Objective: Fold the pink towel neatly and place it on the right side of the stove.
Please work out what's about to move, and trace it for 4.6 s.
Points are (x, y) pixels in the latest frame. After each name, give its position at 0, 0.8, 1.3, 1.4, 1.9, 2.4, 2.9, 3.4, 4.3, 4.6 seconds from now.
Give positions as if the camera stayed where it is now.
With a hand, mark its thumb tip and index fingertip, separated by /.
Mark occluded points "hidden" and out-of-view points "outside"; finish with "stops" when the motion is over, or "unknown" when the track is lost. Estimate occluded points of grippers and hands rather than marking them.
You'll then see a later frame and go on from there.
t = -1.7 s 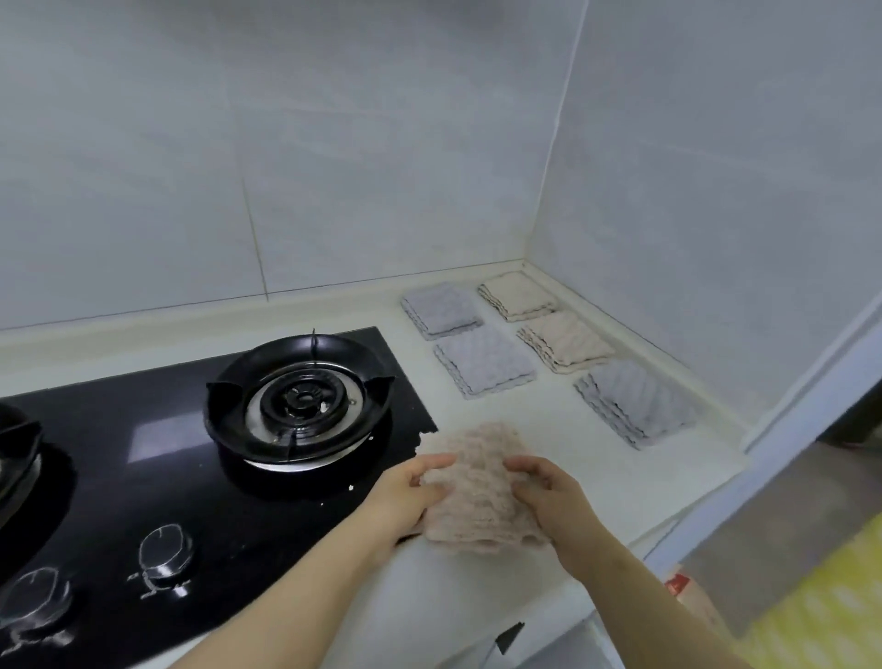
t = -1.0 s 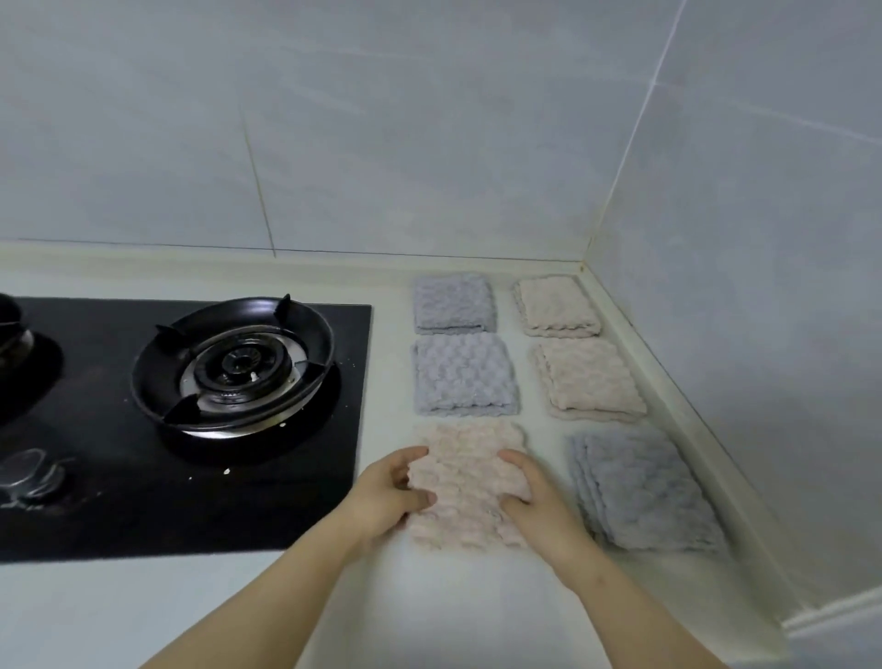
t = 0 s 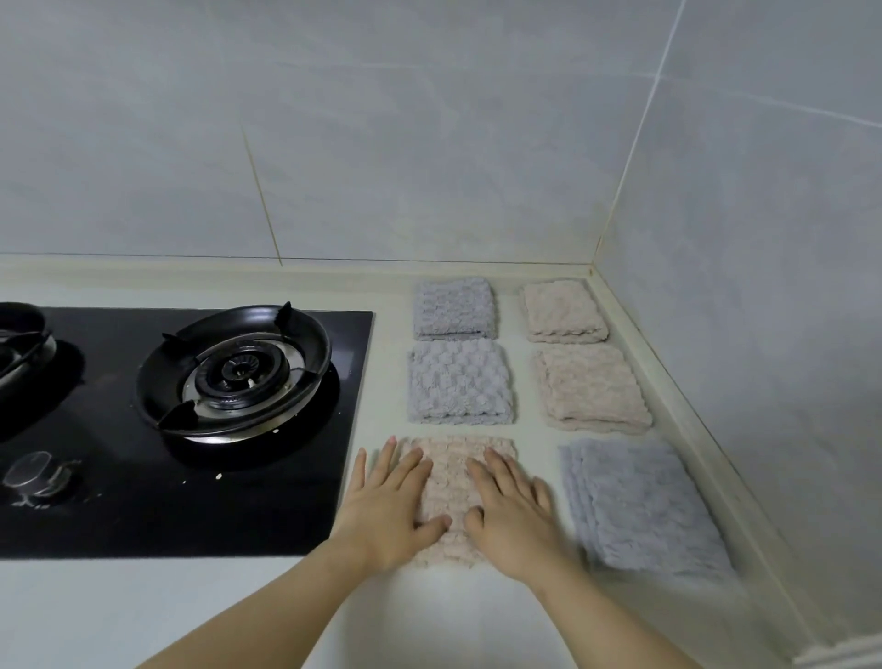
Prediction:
left hand: (453, 517)/(430, 446) (409, 498)/(387, 448) outside outside unknown
right hand: (469, 498)/(467, 449) (436, 501)/(433, 458) outside outside outside outside outside outside outside outside

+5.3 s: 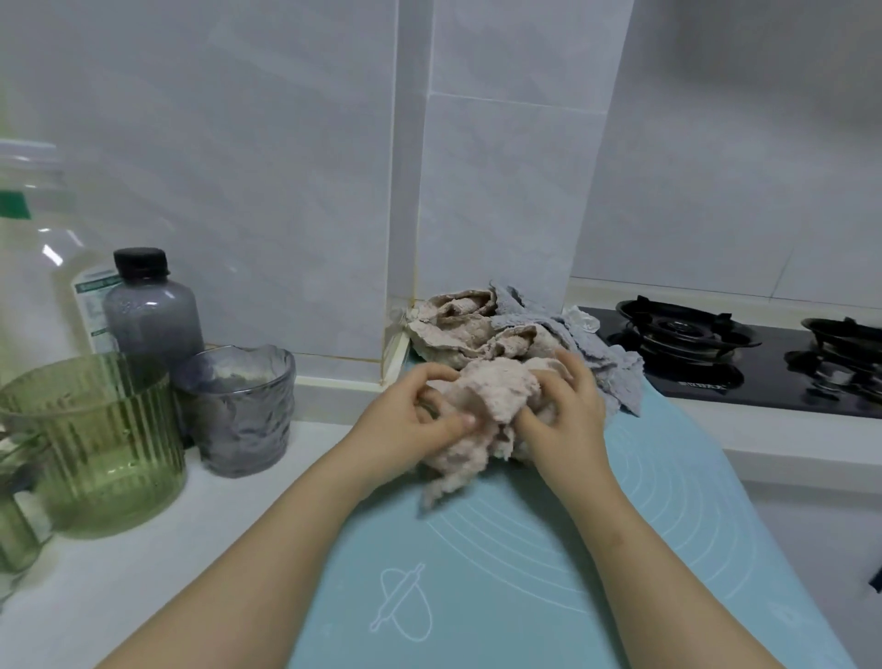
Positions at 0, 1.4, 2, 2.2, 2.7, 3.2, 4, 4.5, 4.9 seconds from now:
pink towel: (487, 411) (489, 492) (489, 469) (494, 471) (503, 471) (527, 471) (514, 476) (517, 475) (496, 481)
left hand: (477, 414)/(471, 376) (441, 383)/(444, 379) (449, 374)/(433, 352) (455, 397)/(443, 328) (413, 397)/(404, 408) (477, 455)/(484, 406) (443, 436)/(450, 398) (488, 475)/(479, 436) (482, 478)/(480, 432)
right hand: (502, 397)/(502, 381) (499, 426)/(522, 428) (557, 397)/(559, 394) (548, 392)/(566, 359) (559, 429)/(566, 407) (600, 426)/(618, 403) (597, 439)/(598, 416) (590, 410)/(614, 382) (520, 465)/(504, 451)

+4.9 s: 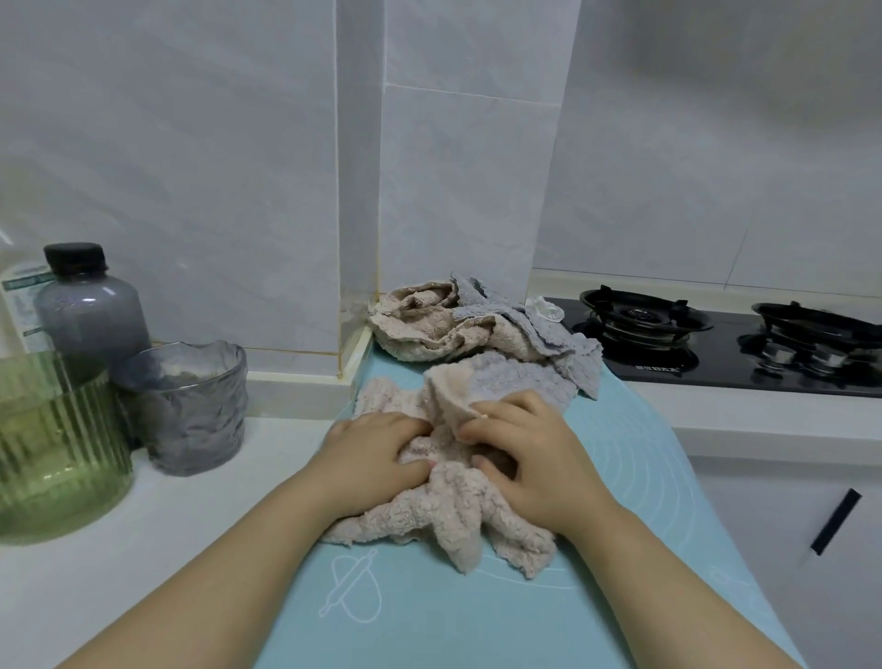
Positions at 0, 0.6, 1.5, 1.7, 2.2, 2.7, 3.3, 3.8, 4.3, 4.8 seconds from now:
pink towel: (452, 466) (468, 460) (467, 447) (474, 459) (487, 474) (512, 519) (501, 495) (471, 461) (474, 466) (489, 465)
left hand: (436, 463)/(439, 420) (427, 435)/(424, 411) (380, 469)/(401, 461) (454, 527)/(437, 446) (381, 513)/(418, 451) (345, 547)/(379, 530) (354, 423)/(367, 445) (374, 400)/(367, 420) (392, 411)/(374, 394) (402, 402)/(392, 392)
right hand: (472, 449)/(459, 437) (544, 410)/(549, 422) (566, 475)/(531, 444) (603, 472)/(564, 437) (624, 525)/(597, 486) (703, 559)/(684, 554) (670, 449)/(660, 454) (579, 406)/(572, 387) (572, 443)/(589, 446) (609, 436)/(612, 441)

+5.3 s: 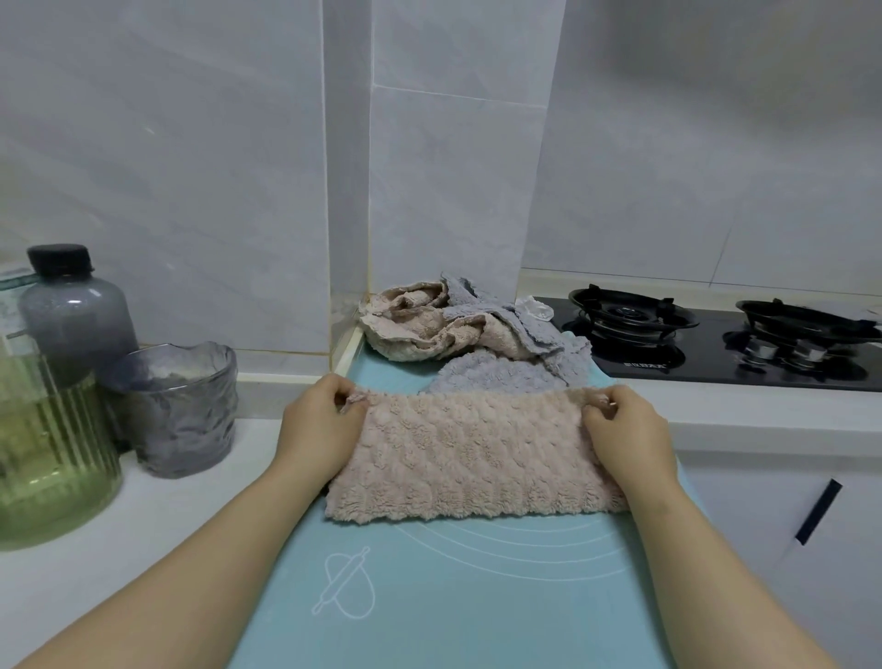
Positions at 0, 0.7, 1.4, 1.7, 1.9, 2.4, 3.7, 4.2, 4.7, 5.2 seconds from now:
pink towel: (473, 455) (469, 455) (466, 447) (468, 455) (467, 453) (473, 454) (456, 443) (423, 444) (407, 448) (415, 446)
left hand: (361, 388)/(360, 391) (349, 396)/(357, 388) (340, 393)/(341, 391) (370, 381)/(340, 392) (365, 405)/(348, 388) (413, 455)/(406, 396) (397, 412)/(406, 412) (390, 402)/(396, 404) (371, 418)/(361, 415) (379, 425)/(345, 407)
right hand: (595, 399)/(587, 408) (576, 412)/(586, 415) (584, 371)/(594, 396) (573, 430)/(559, 409) (575, 393)/(574, 397) (578, 428)/(592, 408) (517, 356)/(535, 338) (512, 365)/(503, 374) (426, 400)/(453, 398) (435, 431)/(443, 426)

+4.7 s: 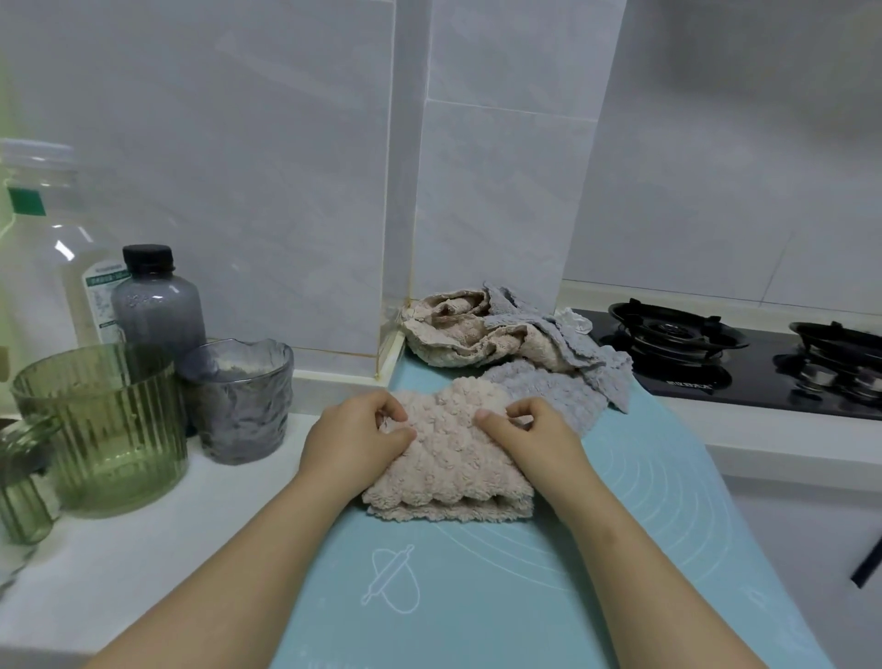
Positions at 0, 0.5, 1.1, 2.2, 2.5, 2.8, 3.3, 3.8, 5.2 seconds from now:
pink towel: (449, 452) (457, 451) (457, 440) (827, 374) outside outside outside outside outside
left hand: (415, 420)/(406, 417) (422, 428)/(391, 409) (416, 410)/(389, 404) (771, 348)/(800, 326) outside outside outside outside outside
right hand: (471, 407)/(495, 406) (477, 438)/(486, 433) (472, 405)/(460, 407) (871, 357)/(853, 360) outside outside outside outside outside

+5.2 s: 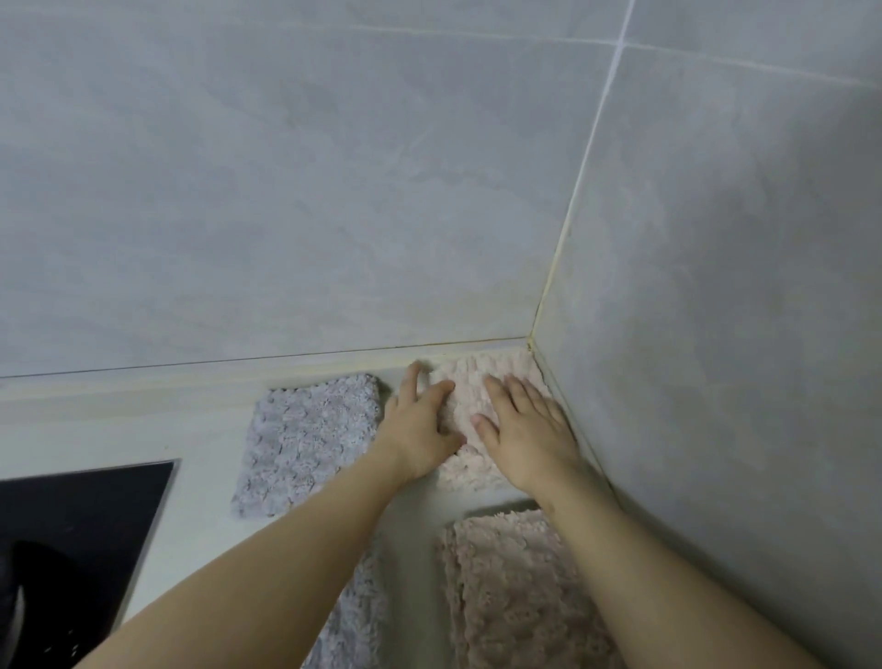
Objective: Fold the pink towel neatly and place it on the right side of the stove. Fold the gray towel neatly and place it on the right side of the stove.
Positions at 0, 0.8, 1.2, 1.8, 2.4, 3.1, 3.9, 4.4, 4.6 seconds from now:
left hand: (462, 432)/(453, 379) (400, 453)/(405, 424) outside unknown
right hand: (477, 407)/(488, 367) (461, 438)/(467, 406) outside unknown

